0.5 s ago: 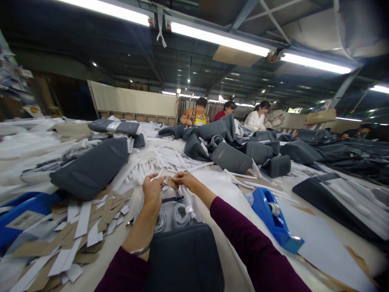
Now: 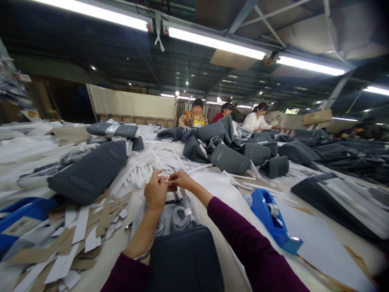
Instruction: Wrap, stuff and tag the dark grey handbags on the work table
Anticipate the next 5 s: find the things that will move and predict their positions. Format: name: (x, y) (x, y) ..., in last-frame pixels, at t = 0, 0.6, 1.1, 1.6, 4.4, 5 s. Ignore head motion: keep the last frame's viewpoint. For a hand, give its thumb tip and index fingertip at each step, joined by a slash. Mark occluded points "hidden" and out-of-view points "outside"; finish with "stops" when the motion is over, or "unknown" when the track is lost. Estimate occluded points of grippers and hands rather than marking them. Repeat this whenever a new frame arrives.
dark grey handbag: (184, 255) (184, 255) (184, 255) (185, 268) (172, 280) (175, 276)
small brown cardboard piece: (168, 182) (174, 177) (187, 182) (194, 183) hidden hidden
left hand: (163, 178)/(164, 172) (177, 178)/(175, 179) (175, 187)/(180, 183) (179, 193)/(182, 193) (177, 192)/(181, 188) (174, 200)/(175, 202)
right hand: (167, 185)/(170, 184) (174, 185)/(174, 179) (187, 183)/(187, 181) (195, 181)/(194, 180) (164, 259)/(163, 236) (168, 254)/(167, 232)

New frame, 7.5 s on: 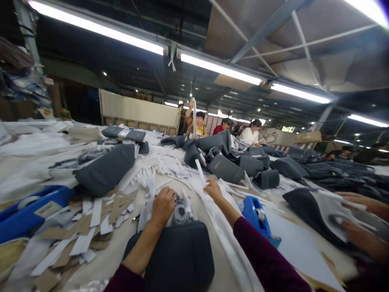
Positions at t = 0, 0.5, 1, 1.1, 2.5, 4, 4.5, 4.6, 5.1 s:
dark grey handbag: (176, 251) (174, 255) (171, 257) (170, 258) (169, 265) (168, 256) (168, 255) (168, 257) (171, 257)
left hand: (175, 195)/(176, 198) (186, 220)/(178, 221) (188, 229)/(179, 222) (188, 229)/(179, 223) (179, 230)/(180, 229) (173, 201)/(173, 202) (175, 200)/(175, 203) (173, 200)/(174, 202) (194, 203)/(197, 189)

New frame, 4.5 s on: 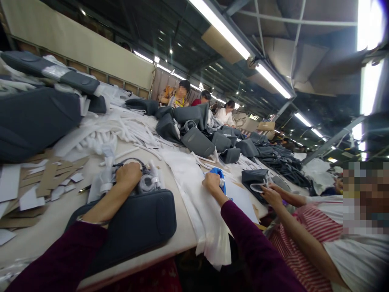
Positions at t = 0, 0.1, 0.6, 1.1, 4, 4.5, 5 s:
translucent white wrapping strip: hidden hidden (185, 194) (171, 185) hidden (122, 281) outside
left hand: (139, 171)/(140, 174) (137, 171)/(138, 173) (161, 174)/(166, 160) (145, 165)/(156, 161) (119, 163)/(120, 164) (112, 155)/(116, 154) (120, 154)/(124, 152)

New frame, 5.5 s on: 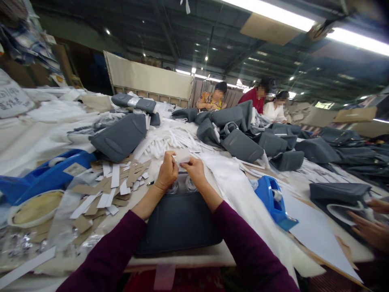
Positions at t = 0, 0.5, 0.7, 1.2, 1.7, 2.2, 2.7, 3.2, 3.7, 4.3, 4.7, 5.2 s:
translucent white wrapping strip: (182, 162) (181, 184) (179, 184) (178, 196) (177, 208) (177, 212) (179, 222) (180, 224) (181, 216) (178, 208) (179, 205) (180, 204)
left hand: (175, 164)/(177, 157) (178, 190)/(181, 174) (179, 189)/(181, 172) (170, 186)/(179, 176) (173, 185)/(180, 185) (176, 191)/(184, 192) (176, 227)/(187, 217) (177, 232)/(187, 220) (177, 234)/(187, 220) (167, 247)/(182, 236) (164, 249)/(178, 245) (165, 246)/(181, 238)
right hand: (181, 164)/(181, 165) (189, 183)/(182, 186) (188, 188)/(181, 190) (184, 199)/(178, 203) (179, 211)/(176, 215) (171, 247)/(171, 220) (180, 275)/(171, 256) (181, 281)/(174, 283) (182, 255)/(178, 264) (181, 232)/(180, 239) (179, 227)/(180, 233) (178, 228)/(181, 229)

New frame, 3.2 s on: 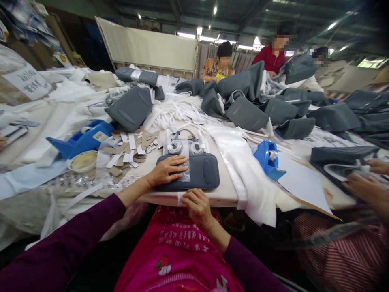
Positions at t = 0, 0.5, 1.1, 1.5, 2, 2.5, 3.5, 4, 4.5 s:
translucent white wrapping strip: (184, 170) (185, 165) (182, 161) (183, 159) (184, 158) (185, 158) hidden hidden hidden
piece of clear tape: hidden hidden hidden hidden hidden hidden (279, 157) (284, 167) (285, 182)
left hand: (182, 176)/(189, 168) (182, 177)/(190, 169) (175, 184)/(185, 178) (173, 185)/(183, 182) (173, 183)/(185, 178) (176, 191)/(187, 184) unknown
right hand: (185, 200)/(181, 203) (185, 187)/(183, 193) (185, 177)/(184, 181) (184, 174)/(185, 178) (183, 175)/(185, 176) (183, 173)/(183, 172) (281, 159)/(280, 160) (289, 173)/(289, 169) (288, 182)/(288, 186)

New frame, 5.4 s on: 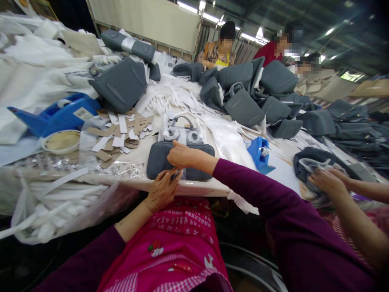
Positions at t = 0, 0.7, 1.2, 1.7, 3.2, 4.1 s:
dark grey handbag: (181, 158) (181, 158) (181, 158) (180, 160) (199, 155) (210, 152)
translucent white wrapping strip: (181, 154) (181, 148) (180, 158) (179, 155) (187, 157) (201, 151)
left hand: (177, 184)/(184, 172) (177, 184)/(182, 176) (176, 184)/(184, 174) (173, 183)/(185, 174) (216, 142)/(209, 147) (220, 150)/(212, 151)
right hand: (175, 164)/(174, 164) (172, 165)/(171, 170) (180, 147)/(184, 130) (197, 140)/(209, 129) (218, 164)/(218, 160) (207, 158)/(212, 150)

